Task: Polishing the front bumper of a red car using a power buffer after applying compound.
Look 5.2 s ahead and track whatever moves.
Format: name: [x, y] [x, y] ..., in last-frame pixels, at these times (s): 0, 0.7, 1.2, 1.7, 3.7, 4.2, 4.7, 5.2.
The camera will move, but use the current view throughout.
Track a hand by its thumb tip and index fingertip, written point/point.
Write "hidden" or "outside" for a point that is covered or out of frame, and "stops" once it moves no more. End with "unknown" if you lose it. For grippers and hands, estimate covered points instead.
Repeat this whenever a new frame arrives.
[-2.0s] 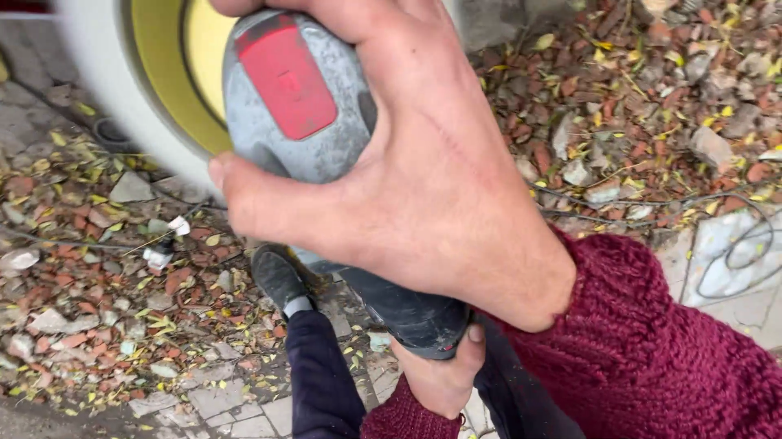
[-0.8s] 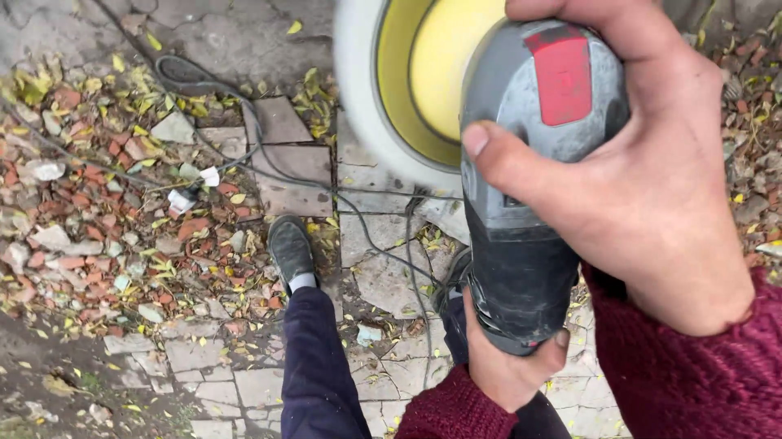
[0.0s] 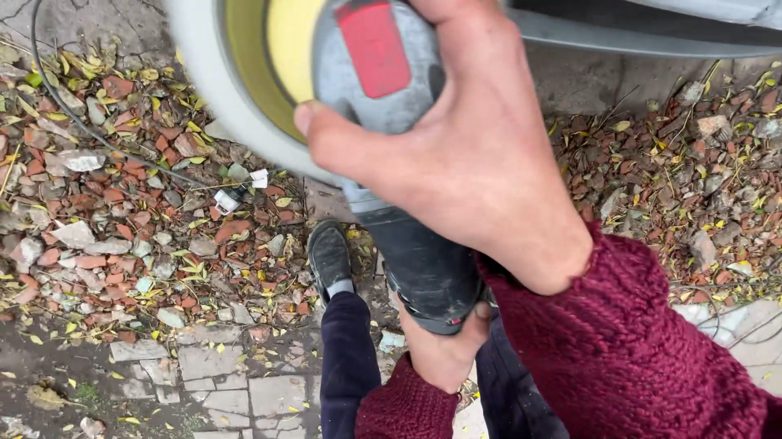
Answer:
power buffer with white pad: [373, 152] [595, 187] [363, 144] [265, 127] outside outside outside [90, 11]
left hand: [487, 303]/[434, 245] [571, 343]/[515, 276] [445, 306]/[408, 254] [397, 290]/[347, 228] outside outside outside outside
right hand: [344, 130]/[352, 28] [592, 157]/[649, 69] [274, 111]/outside [126, 78]/outside unknown

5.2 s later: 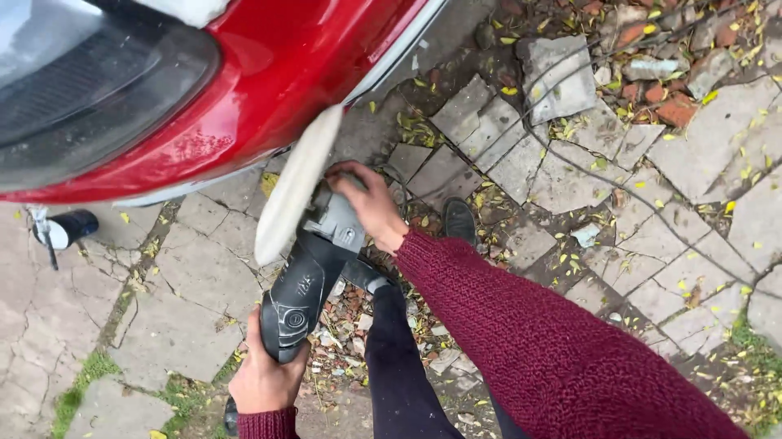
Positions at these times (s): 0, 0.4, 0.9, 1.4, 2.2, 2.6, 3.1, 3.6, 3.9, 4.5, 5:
power buffer with white pad: [320, 234] [356, 189] [312, 238] [342, 204] [341, 210] [275, 273] [361, 181] [305, 257] [286, 267] [391, 158] [261, 296]
left hand: [307, 343]/[251, 306] [323, 298]/[273, 254] [290, 344]/[237, 305] [315, 313]/[266, 267] [333, 315]/[291, 269] [286, 377]/[243, 332] [403, 312]/[372, 271] [374, 366]/[361, 337] [362, 375]/[350, 348] [428, 294]/[398, 255] [358, 373]/[343, 346]
right hand: [338, 186]/[330, 176] [381, 135]/[372, 130] [327, 190]/[321, 183] [362, 148]/[355, 147] [352, 168]/[349, 149] [263, 243]/[264, 232] [335, 106]/[344, 107] [263, 227]/[266, 207] [243, 256]/[239, 223] [391, 105]/[389, 88] [222, 286]/[220, 265]

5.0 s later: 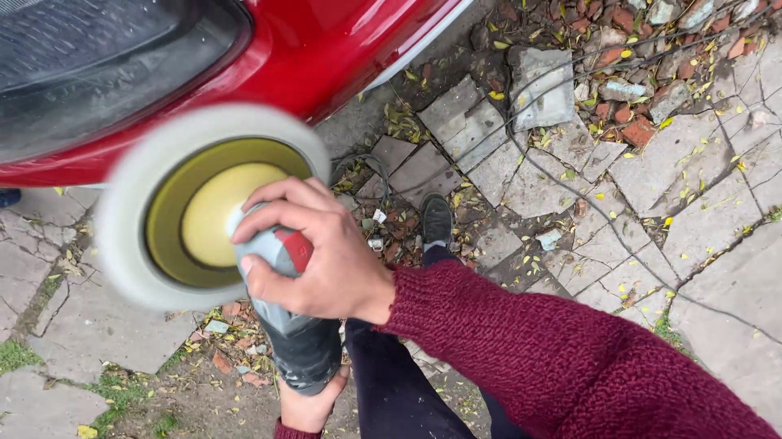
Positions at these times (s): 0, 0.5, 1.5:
power buffer with white pad: [269, 278] [466, 139] [454, 136]
left hand: [354, 359]/[338, 331] [465, 282]/[441, 243] [412, 275]/[361, 217]
right hand: [254, 270]/[251, 246] [494, 81]/[486, 62] [526, 73]/[483, 37]

